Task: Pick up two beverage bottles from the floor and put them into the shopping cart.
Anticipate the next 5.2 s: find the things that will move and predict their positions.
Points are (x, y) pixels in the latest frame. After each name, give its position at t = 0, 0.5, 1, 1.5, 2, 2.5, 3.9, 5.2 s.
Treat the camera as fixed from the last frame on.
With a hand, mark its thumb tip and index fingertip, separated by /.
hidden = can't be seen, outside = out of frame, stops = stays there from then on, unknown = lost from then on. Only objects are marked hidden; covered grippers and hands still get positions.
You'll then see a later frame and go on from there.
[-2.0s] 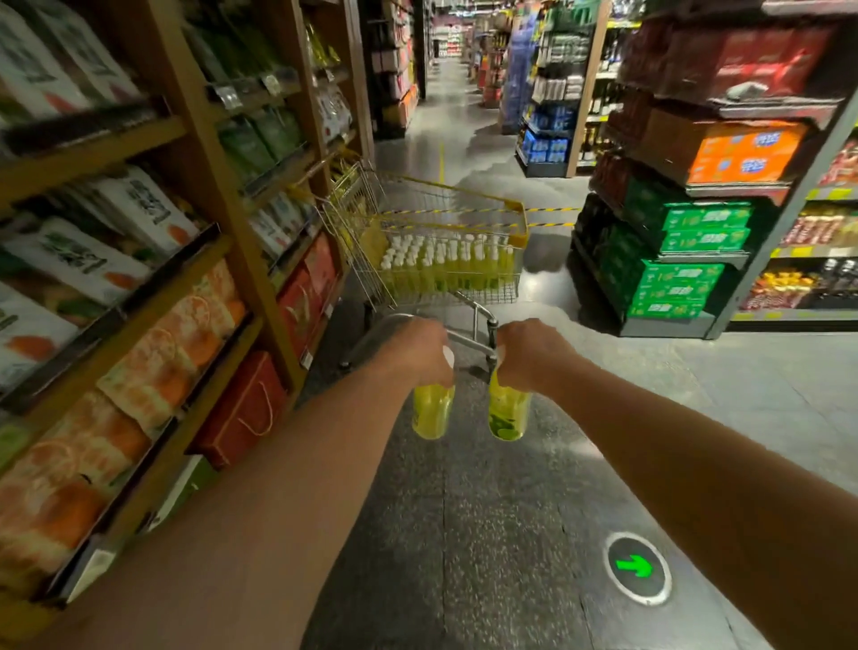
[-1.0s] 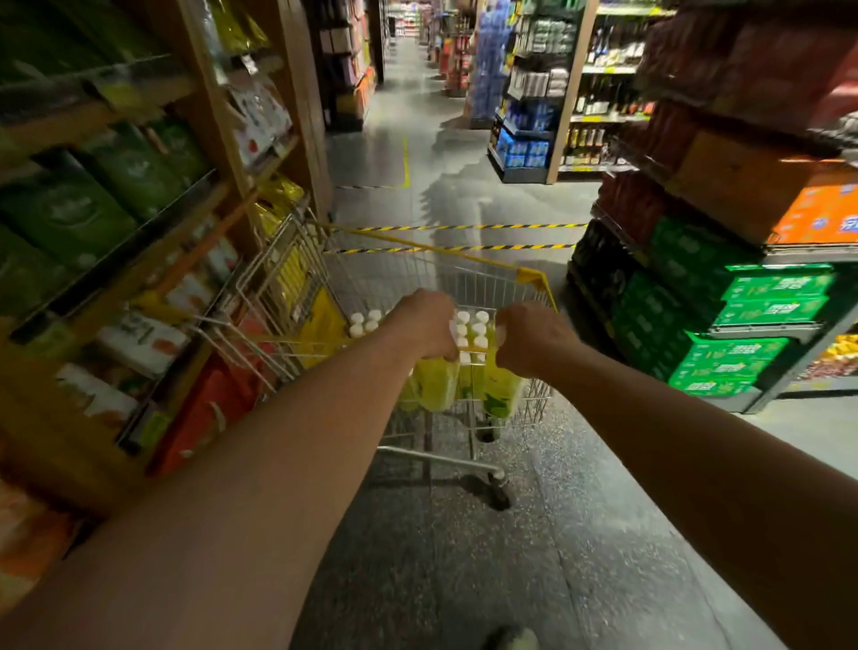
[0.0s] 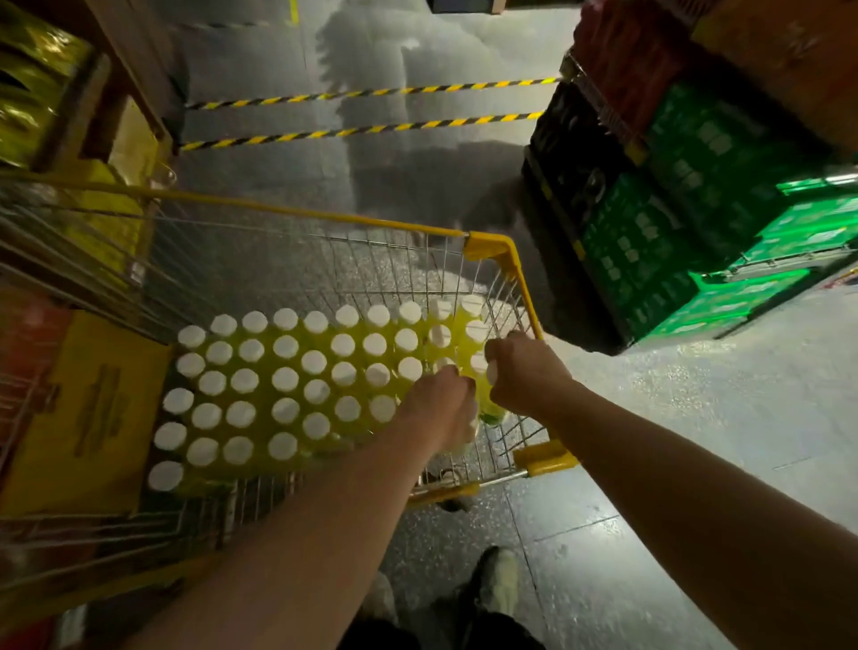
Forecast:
yellow drink bottle with white cap: (472, 426) (487, 425) (478, 428) (475, 444) (489, 447) (489, 447) hidden hidden
yellow drink bottle with white cap: (491, 395) (486, 390) (483, 405) (485, 406) (487, 416) (487, 416) hidden hidden
left hand: (465, 401)/(456, 383) (483, 423)/(483, 406) (481, 436)/(476, 415) (477, 458)/(477, 423) (456, 429)/(449, 406) (360, 381)/(337, 356) unknown
right hand: (502, 378)/(490, 362) (496, 379)/(485, 371) (488, 392)/(479, 386) (498, 393)/(493, 389) (494, 389)/(488, 379) (410, 363)/(402, 351) unknown

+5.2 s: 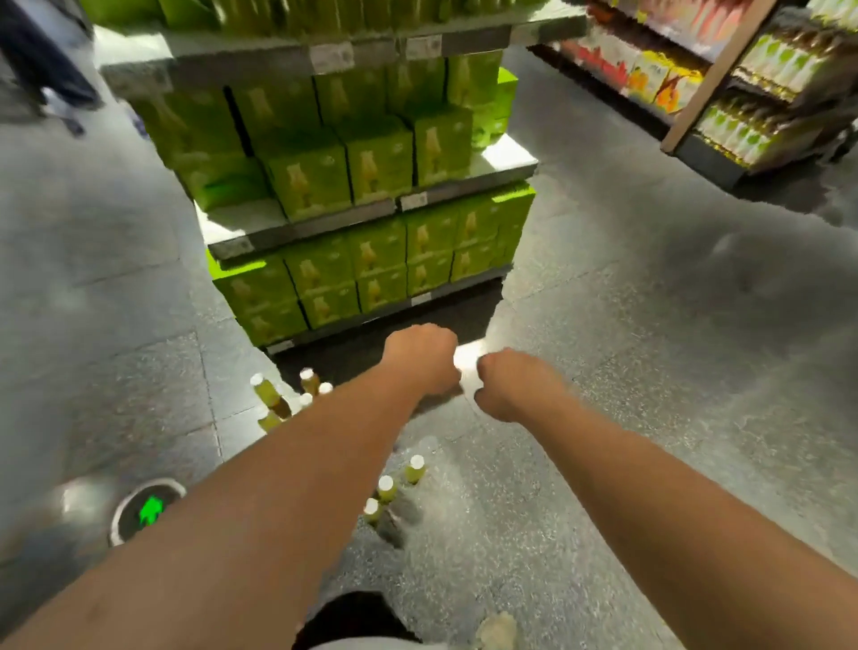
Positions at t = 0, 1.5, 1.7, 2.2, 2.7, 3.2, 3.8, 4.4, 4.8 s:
yellow drink bottle with white cap: (386, 489) hidden hidden (315, 363) outside hidden hidden hidden hidden
yellow drink bottle with white cap: (416, 469) (411, 452) (408, 417) (346, 324) outside hidden hidden hidden hidden
left hand: (455, 366)/(446, 357) (386, 466)/(387, 456) (386, 429)/(381, 416) (316, 348)/(286, 323) outside unknown
right hand: (484, 382)/(485, 370) (415, 444)/(410, 444) (409, 410)/(401, 407) (303, 312)/(293, 302) outside unknown

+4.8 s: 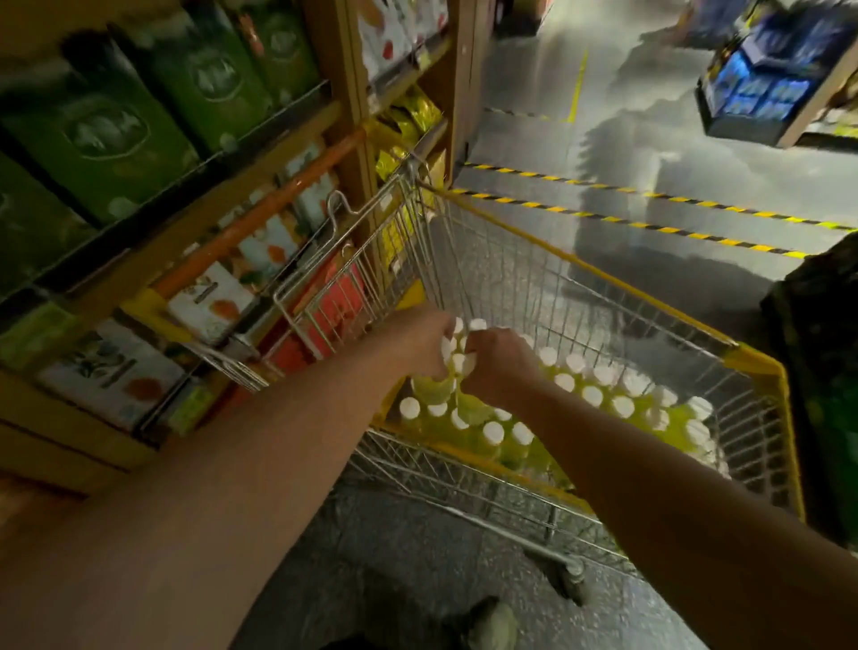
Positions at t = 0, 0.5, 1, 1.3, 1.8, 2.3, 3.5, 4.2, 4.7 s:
yellow drink bottle with white cap: (433, 382) (409, 412) (406, 428) (408, 434) (404, 446) (394, 438) hidden hidden hidden
yellow drink bottle with white cap: (473, 399) (431, 418) (428, 425) (427, 431) (426, 439) (425, 438) hidden hidden hidden
left hand: (445, 374)/(448, 337) (407, 413)/(413, 398) (401, 432)/(406, 414) (409, 423)/(412, 416) (399, 444)/(410, 423) (398, 382)/(391, 375) unknown
right hand: (470, 379)/(466, 356) (436, 425)/(436, 409) (427, 440)/(431, 417) (431, 440)/(425, 420) (429, 449)/(423, 427) (433, 386)/(436, 373) unknown

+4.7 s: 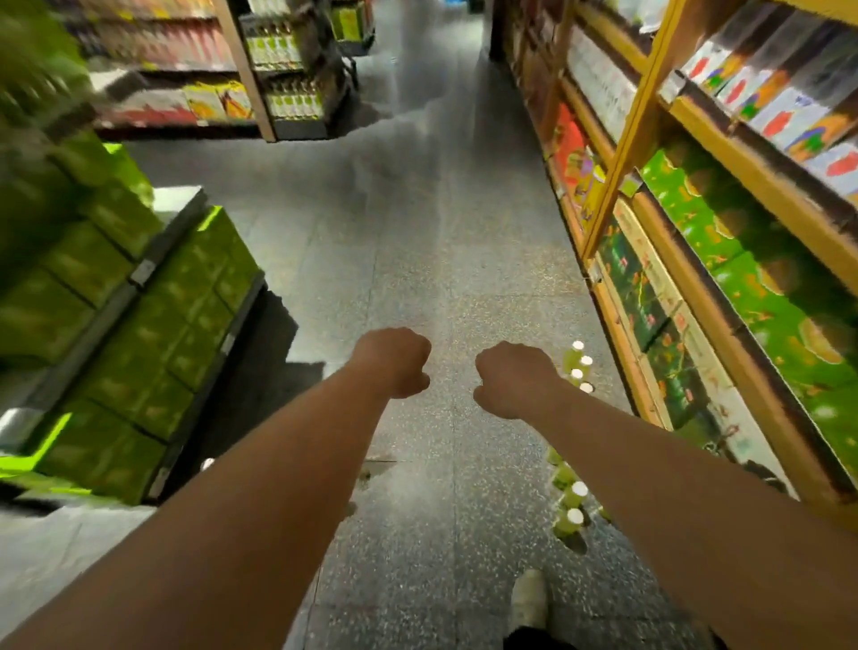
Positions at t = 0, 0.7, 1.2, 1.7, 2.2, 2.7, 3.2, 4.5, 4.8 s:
yellow drink bottle with white cap: hidden (334, 458) (334, 458) (339, 461) (283, 367) (191, 312) (90, 603) hidden hidden
yellow drink bottle with white cap: hidden (353, 458) (353, 458) (348, 457) (301, 353) (231, 261) (112, 458) hidden hidden
left hand: (425, 371)/(418, 357) (298, 395)/(296, 395) (319, 448)/(317, 436) (327, 464)/(331, 454) (282, 373)/(275, 361) (195, 299)/(162, 285) (50, 563)/outside unknown
right hand: (483, 380)/(489, 378) (344, 382)/(346, 379) (345, 431)/(343, 424) (353, 456)/(347, 453) (301, 352)/(300, 347) (201, 248)/(189, 240) outside unknown

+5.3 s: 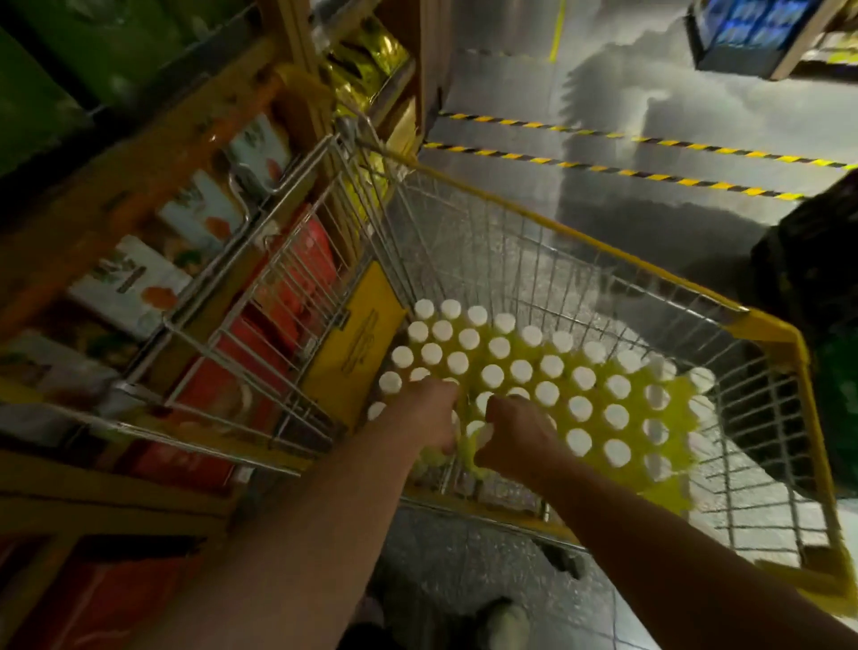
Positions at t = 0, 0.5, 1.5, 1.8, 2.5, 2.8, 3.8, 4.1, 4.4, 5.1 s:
yellow drink bottle with white cap: (477, 449) (459, 458) (465, 467) (465, 467) hidden hidden hidden hidden hidden hidden
left hand: (453, 447)/(452, 413) (439, 458)/(446, 437) (423, 432)/(421, 419) (401, 362)/(383, 354) unknown
right hand: (473, 451)/(484, 413) (464, 468)/(463, 440) (467, 448)/(467, 417) (447, 376)/(449, 353) unknown

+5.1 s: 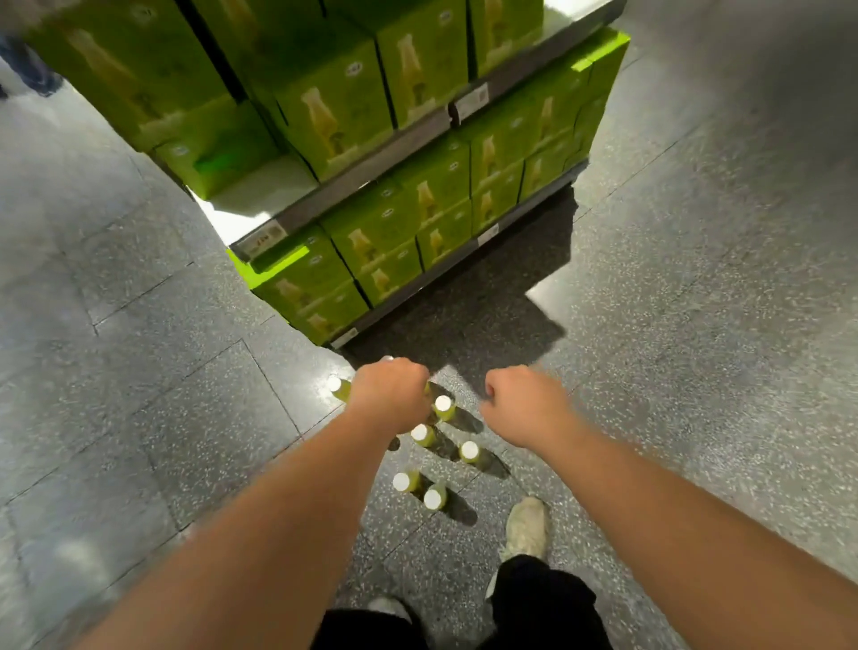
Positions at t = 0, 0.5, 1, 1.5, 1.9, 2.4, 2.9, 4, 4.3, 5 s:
yellow drink bottle with white cap: hidden hidden (434, 378) (464, 294) (561, 285) hidden hidden hidden hidden hidden
yellow drink bottle with white cap: (444, 407) (444, 407) (442, 395) (510, 316) (692, 368) hidden hidden hidden hidden hidden
left hand: (426, 390)/(419, 381) (421, 369)/(429, 361) (423, 365)/(432, 365) (460, 278)/(474, 277) (589, 270)/(654, 224) unknown
right hand: (487, 395)/(491, 394) (448, 390)/(450, 379) (445, 383)/(449, 387) (518, 320)/(519, 307) (755, 337)/(774, 289) unknown

